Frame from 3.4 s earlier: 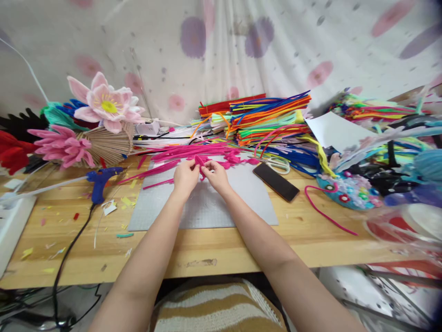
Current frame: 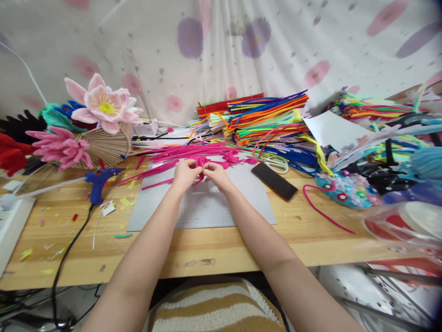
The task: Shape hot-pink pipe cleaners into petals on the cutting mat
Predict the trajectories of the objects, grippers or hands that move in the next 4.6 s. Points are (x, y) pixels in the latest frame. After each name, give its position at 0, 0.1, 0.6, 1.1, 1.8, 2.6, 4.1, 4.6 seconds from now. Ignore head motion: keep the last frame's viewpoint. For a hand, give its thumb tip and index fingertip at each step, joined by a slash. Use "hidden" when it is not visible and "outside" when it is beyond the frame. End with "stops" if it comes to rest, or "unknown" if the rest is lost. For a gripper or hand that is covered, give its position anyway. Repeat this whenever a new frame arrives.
left hand: (202, 169)/(204, 166) (202, 170)/(204, 167) (199, 167)/(200, 166) (200, 167)/(201, 165) (196, 164)/(196, 161) (203, 163)/(198, 167) (212, 164)/(206, 169) (209, 161)/(205, 166)

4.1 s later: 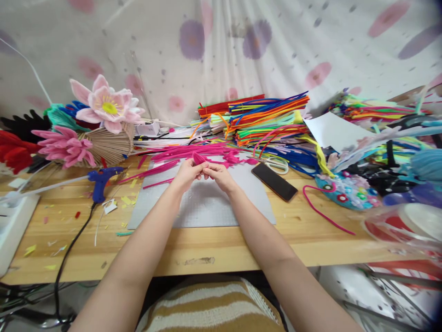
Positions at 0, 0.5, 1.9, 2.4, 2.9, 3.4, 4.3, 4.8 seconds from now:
hot-pink pipe cleaner petal: (199, 161) (200, 160) (198, 162) (195, 163) (197, 162) (197, 166) (209, 178) (206, 174)
left hand: (212, 164)/(206, 168) (210, 161)/(206, 166) (205, 163)/(201, 168) (204, 160)/(201, 166) (207, 162)/(206, 167) (198, 159)/(198, 161) (206, 177)/(202, 183) (207, 168)/(203, 178)

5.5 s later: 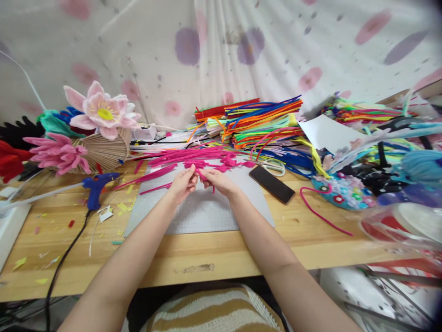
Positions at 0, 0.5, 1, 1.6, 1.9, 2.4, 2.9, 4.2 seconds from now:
hot-pink pipe cleaner petal: (198, 172) (197, 175) (196, 171) (197, 168) (197, 168) (195, 170) (193, 169) (181, 181)
left hand: (198, 164)/(197, 176) (199, 169)/(194, 176) (198, 165)/(194, 168) (206, 166)/(207, 169) (197, 158)/(204, 164) (198, 163)/(199, 166) (198, 162)/(198, 166) (164, 178)/(164, 178)
right hand: (199, 171)/(200, 180) (197, 172)/(199, 181) (198, 176)/(199, 181) (198, 177)/(200, 182) (196, 176)/(200, 180) (197, 177)/(197, 183) (197, 178)/(195, 181) (218, 182)/(209, 182)

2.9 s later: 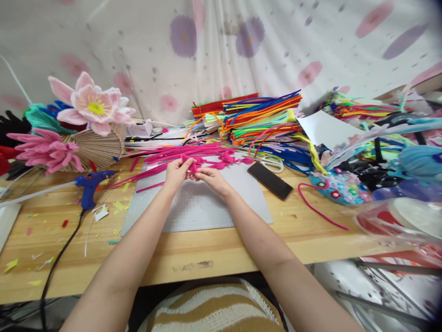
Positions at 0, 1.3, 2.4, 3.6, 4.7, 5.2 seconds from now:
hot-pink pipe cleaner petal: (191, 166) (178, 179) stops
short hot-pink pipe cleaner: (152, 186) hidden (164, 175) (178, 170) (184, 174) (186, 176)
left hand: (196, 158)/(196, 163) (161, 175)/(161, 176) (168, 175)/(170, 174) (170, 173)/(174, 172) (192, 182)/(193, 184) (193, 185)/(195, 186)
right hand: (195, 175)/(193, 178) (216, 179)/(207, 179) (205, 166)/(203, 163) (193, 174)/(190, 174) (189, 179)/(196, 180) (189, 181)/(196, 182)

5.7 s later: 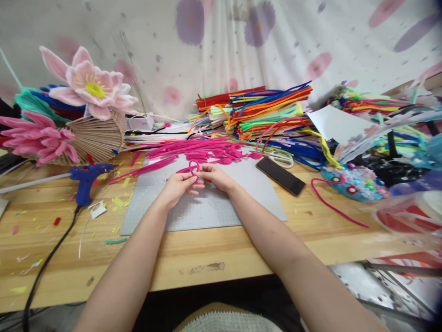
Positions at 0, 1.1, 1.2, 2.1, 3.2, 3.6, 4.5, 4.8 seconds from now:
short hot-pink pipe cleaner: (193, 165) (200, 172) (200, 172) (199, 171) (205, 167) (194, 165) stops
left hand: (200, 178)/(202, 178) (205, 184)/(202, 179) (205, 184)/(200, 173) (202, 182)/(202, 170) (187, 173)/(184, 167) (169, 165)/(164, 162) (178, 173)/(181, 158) (178, 172)/(181, 158)
right hand: (195, 174)/(202, 176) (200, 162)/(204, 166) (200, 162)/(205, 166) (202, 161)/(197, 164) (209, 156)/(211, 160) (212, 155)/(211, 153) (207, 139)/(206, 139) (209, 142)/(206, 141)

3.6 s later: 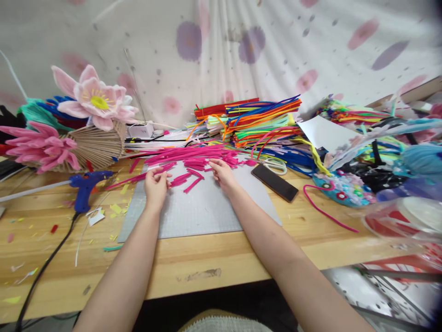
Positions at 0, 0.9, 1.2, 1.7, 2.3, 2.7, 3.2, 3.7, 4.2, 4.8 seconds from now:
long hot-pink pipe cleaner: hidden hidden hidden hidden hidden (184, 150) (187, 151) (193, 161) (195, 162) (199, 164)
left hand: (168, 172)/(163, 169) (176, 179)/(180, 164) (176, 178)/(180, 165) (174, 177)/(178, 166) (171, 173)/(165, 158) (172, 170)/(161, 158) (190, 176)/(193, 180) (195, 185)/(200, 185) (195, 185)/(199, 184) (196, 181)/(197, 185)
right hand: (209, 162)/(208, 160) (205, 146)/(204, 146) (207, 149)/(204, 148) (205, 153)/(202, 150) unknown

